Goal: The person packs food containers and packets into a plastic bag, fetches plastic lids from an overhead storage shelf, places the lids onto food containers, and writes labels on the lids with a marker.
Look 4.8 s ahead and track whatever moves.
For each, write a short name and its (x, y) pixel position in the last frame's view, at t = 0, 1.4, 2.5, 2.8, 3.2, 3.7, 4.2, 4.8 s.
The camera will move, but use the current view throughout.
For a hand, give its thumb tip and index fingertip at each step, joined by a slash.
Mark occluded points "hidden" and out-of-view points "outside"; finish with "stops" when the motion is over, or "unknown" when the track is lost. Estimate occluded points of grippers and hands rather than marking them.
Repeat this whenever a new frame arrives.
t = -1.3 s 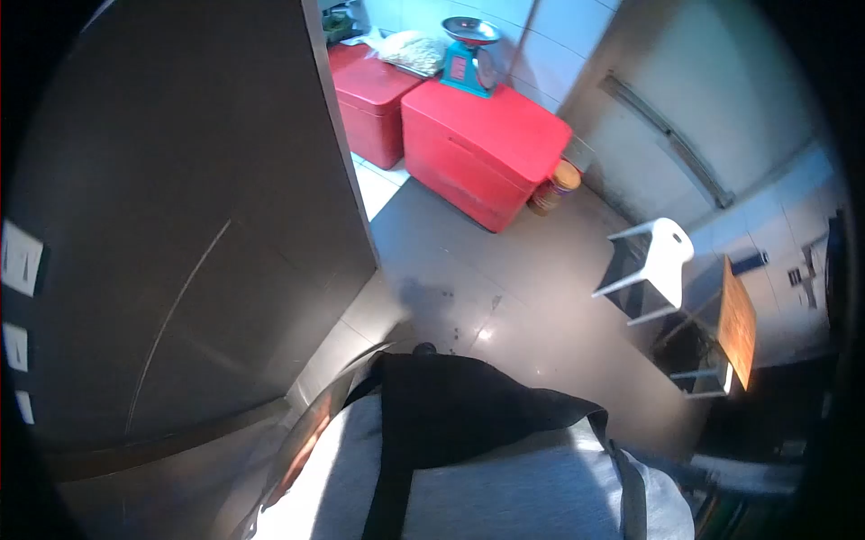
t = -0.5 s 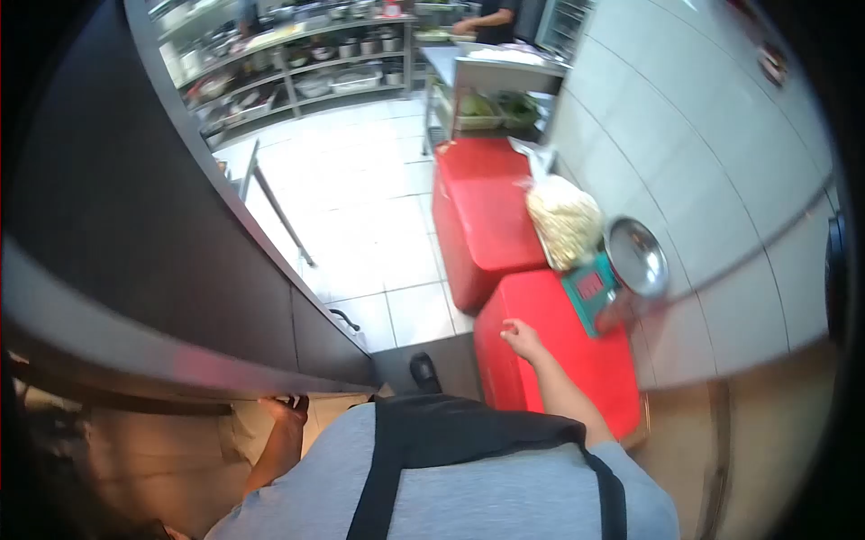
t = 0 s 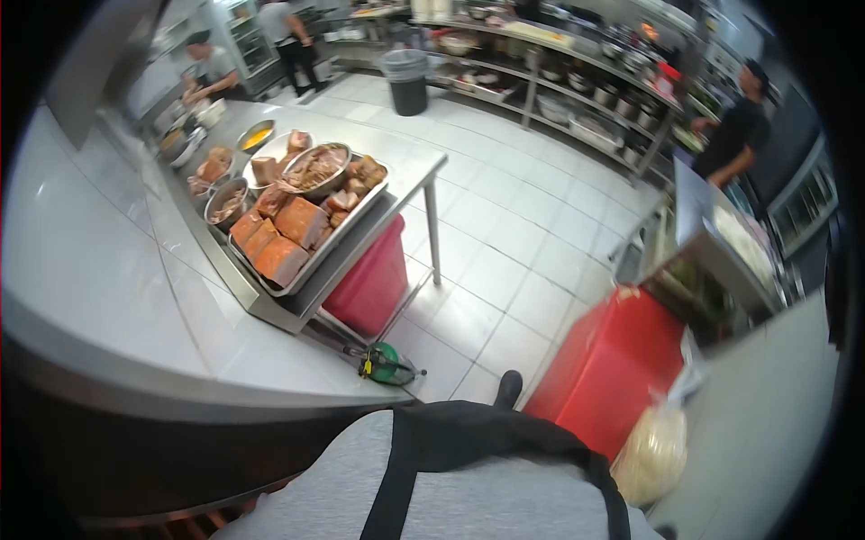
left hand: (346, 422)/(347, 422) (419, 83)/(414, 85) (312, 89)/(308, 94) (313, 135)/(312, 142) (238, 81)/(230, 87) (208, 107)/(199, 113) (209, 100)/(198, 102) (221, 87)/(217, 88)
right hand: (545, 460)/(546, 457) (488, 121)/(488, 123) (329, 77)/(328, 78) (288, 80)/(284, 83) (276, 90)/(273, 93) (197, 97)/(192, 98) stops

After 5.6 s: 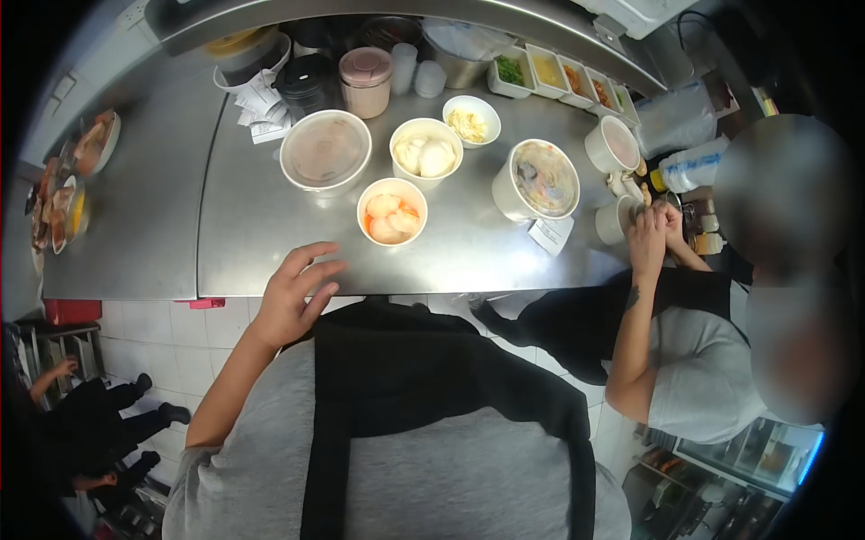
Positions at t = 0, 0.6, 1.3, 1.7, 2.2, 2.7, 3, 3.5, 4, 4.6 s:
left hand: (333, 287)/(343, 265) (336, 275)/(343, 247) (345, 274)/(357, 247) (317, 262)/(318, 239) (264, 231)/(255, 209) unknown
right hand: (654, 221)/(656, 213) (638, 216)/(642, 202) (594, 310)/(592, 303) (595, 291)/(601, 289) (592, 281)/(599, 285) (589, 284)/(598, 282) (593, 282)/(597, 276) (593, 284)/(594, 279) (596, 296)/(605, 294) (599, 301)/(614, 294)

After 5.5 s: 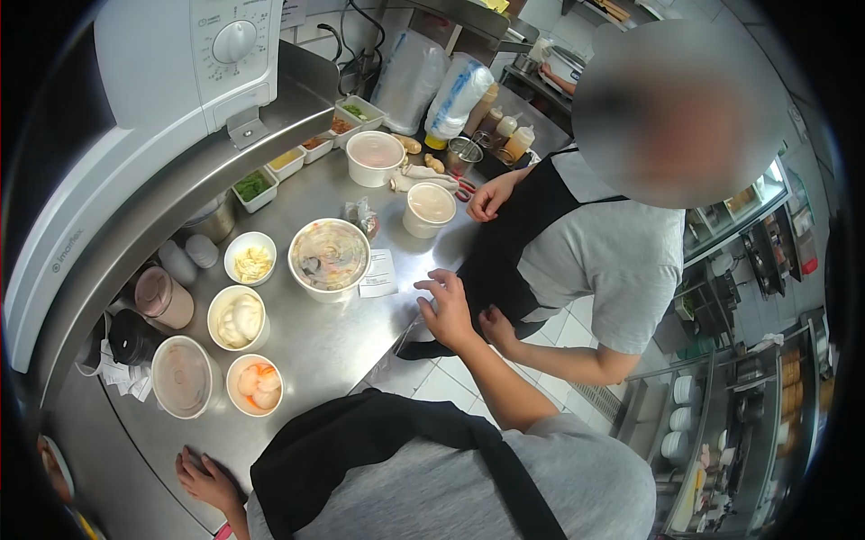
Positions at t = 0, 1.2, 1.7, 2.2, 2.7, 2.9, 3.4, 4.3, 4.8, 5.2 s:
small paper cup of orange and white food: (255, 385) (255, 385) (255, 385) (276, 381) (287, 378) (284, 375) (283, 373) (291, 356) (312, 347) (338, 352)
clear squeeze bottle of brown sauce: (504, 130) (504, 130) (504, 130) (504, 130) (504, 130) (504, 130) (504, 130) (503, 130) (506, 113) (370, 279)
left hand: (201, 459)/(182, 450) (204, 461)/(186, 453) (278, 420)/(226, 404) (296, 404)/(249, 383) (299, 406)/(254, 385) (301, 407)/(253, 383) (302, 399)/(255, 380) (307, 358)/(273, 369) (335, 346)/(288, 354) (354, 357)/(306, 352)
right hand: (422, 302)/(421, 286) (413, 348)/(411, 343) (444, 369)/(441, 376) (427, 350)/(412, 326) (392, 416)/(387, 405) (391, 417)/(388, 409) (485, 234)/(485, 228) (508, 128)/(512, 117) (498, 100)/(488, 87) (395, 284)/(362, 271)

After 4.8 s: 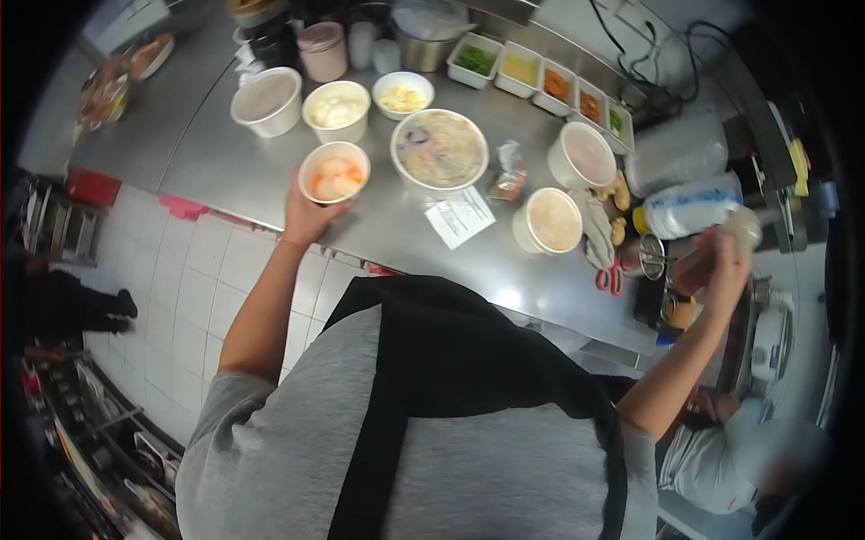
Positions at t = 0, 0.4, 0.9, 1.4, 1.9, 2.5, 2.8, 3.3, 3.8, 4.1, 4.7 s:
small paper cup of orange and white food: (334, 174) (343, 190) (328, 196) (327, 179) (290, 153) stops
clear squeeze bottle of brown sauce: (714, 252) (417, 182) (375, 188) (524, 255) (725, 292) (693, 291) stops
large lidded paper bowl of noodles: (439, 151) (439, 151) (439, 151) (439, 151) (439, 151) (439, 151) (439, 151) (457, 145) (429, 148) (404, 162) (398, 176)
small lidded paper cup of pale food: (549, 221) (549, 221) (549, 221) (549, 221) (549, 221) (549, 221) (549, 221) (554, 226) (575, 207) stops
white paper order slip: (459, 217) (459, 217) (459, 217) (459, 217) (459, 217) (459, 217) (459, 217) (459, 217) (459, 217) (462, 216) (492, 251)
left hand: (351, 202)/(322, 161) (342, 219)/(319, 166) (322, 227)/(303, 170) (339, 210)/(325, 174) (308, 186)/(250, 170) (385, 126)/(369, 99) (400, 136)/(398, 155) (438, 164)/(447, 134) (391, 138)/(390, 123) (363, 159)/(360, 140) (357, 164)/(359, 144)
right hand: (721, 234)/(727, 216) (427, 210)/(416, 161) (387, 216)/(372, 170) (540, 246)/(551, 209) (723, 288)/(743, 292) (713, 295)/(725, 294) (643, 275)/(635, 269) (568, 250)/(579, 227) (568, 236)/(575, 227) (482, 232)/(491, 228) (517, 247)/(514, 237)

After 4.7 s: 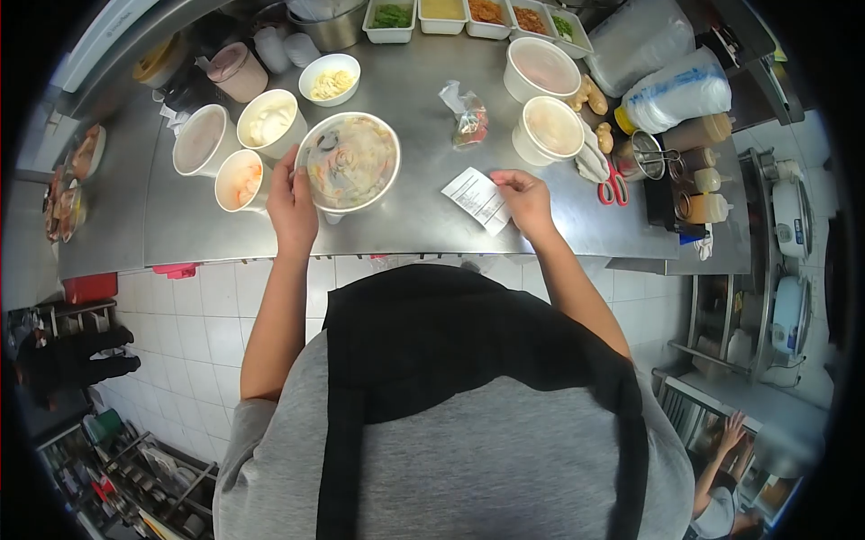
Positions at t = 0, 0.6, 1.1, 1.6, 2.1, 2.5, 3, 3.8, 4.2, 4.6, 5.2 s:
large lidded paper bowl of noodles: (347, 163) (412, 137) stops
white paper order slip: (477, 200) (443, 211) (446, 215) (442, 200) stops
strip of clear tape: hidden hidden hidden hidden hidden hidden hidden hidden (717, 273) (436, 268) (409, 121)
left hand: (302, 169)/(297, 148) (319, 101)/(328, 88) (370, 120)/(369, 135) (349, 120)/(354, 134) (413, 239)/(405, 250) (606, 252)/(602, 260) (705, 241)/(698, 247) (695, 247)/(690, 246) (721, 265)/(724, 259) (441, 234)/(405, 249) (325, 135)/(295, 133)
right hand: (501, 188)/(494, 178) (462, 213)/(459, 197) (462, 221)/(456, 204) (475, 211)/(479, 194) (727, 293)/(722, 299) (716, 242)/(718, 237) (741, 263)/(750, 247) (650, 317)/(652, 306) (646, 309)/(639, 298) (509, 194)/(478, 165) (493, 104)/(487, 70)

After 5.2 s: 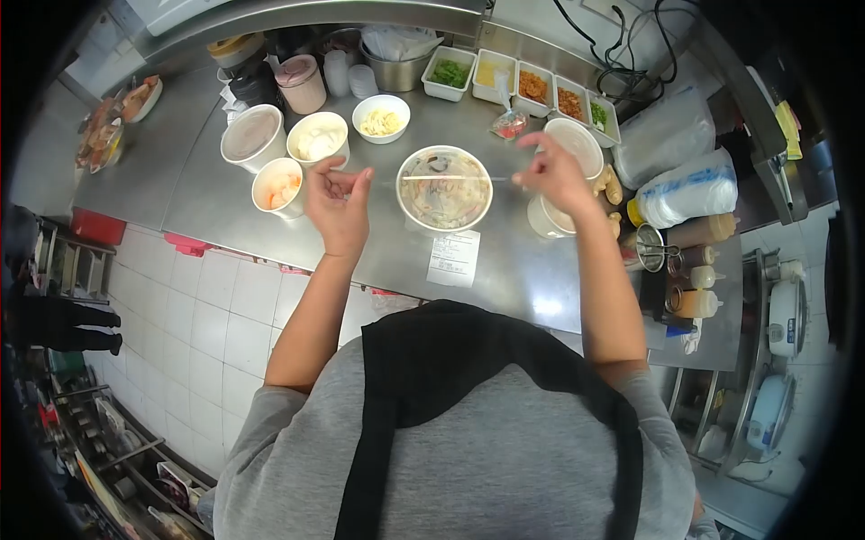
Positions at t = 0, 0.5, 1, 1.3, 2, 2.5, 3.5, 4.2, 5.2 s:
small clear bag of condiments: (508, 123) (508, 123) (508, 123) (515, 123) (545, 220) (538, 314) (532, 245) stops
red-handled scissors: (612, 268) (612, 268) (612, 268) (610, 269) (621, 327) (591, 331) (620, 280) stops
lidded white tub of pinkish food: (576, 146) (576, 146) (576, 146) (576, 146) (576, 146) (576, 146) (576, 146) (576, 146) (580, 171)
scrap of clear plastic: hidden hidden hidden hidden hidden (611, 258) (593, 336) hidden hidden
left hand: (370, 171)/(344, 161) (395, 199)/(386, 186) (369, 151)/(371, 136) (531, 133)/(536, 122) (584, 202)/(602, 169) (588, 303)/(609, 282) (565, 343)/(575, 345) (546, 323)/(561, 309) (577, 146)/(563, 146)
right hand: (518, 180)/(521, 148) (479, 197)/(484, 180) (538, 214)/(540, 184) (616, 287)/(627, 276) (622, 341)/(621, 335) (601, 357)/(591, 343) (589, 336)/(587, 326) (627, 329)/(636, 322) (671, 332)/(676, 323)

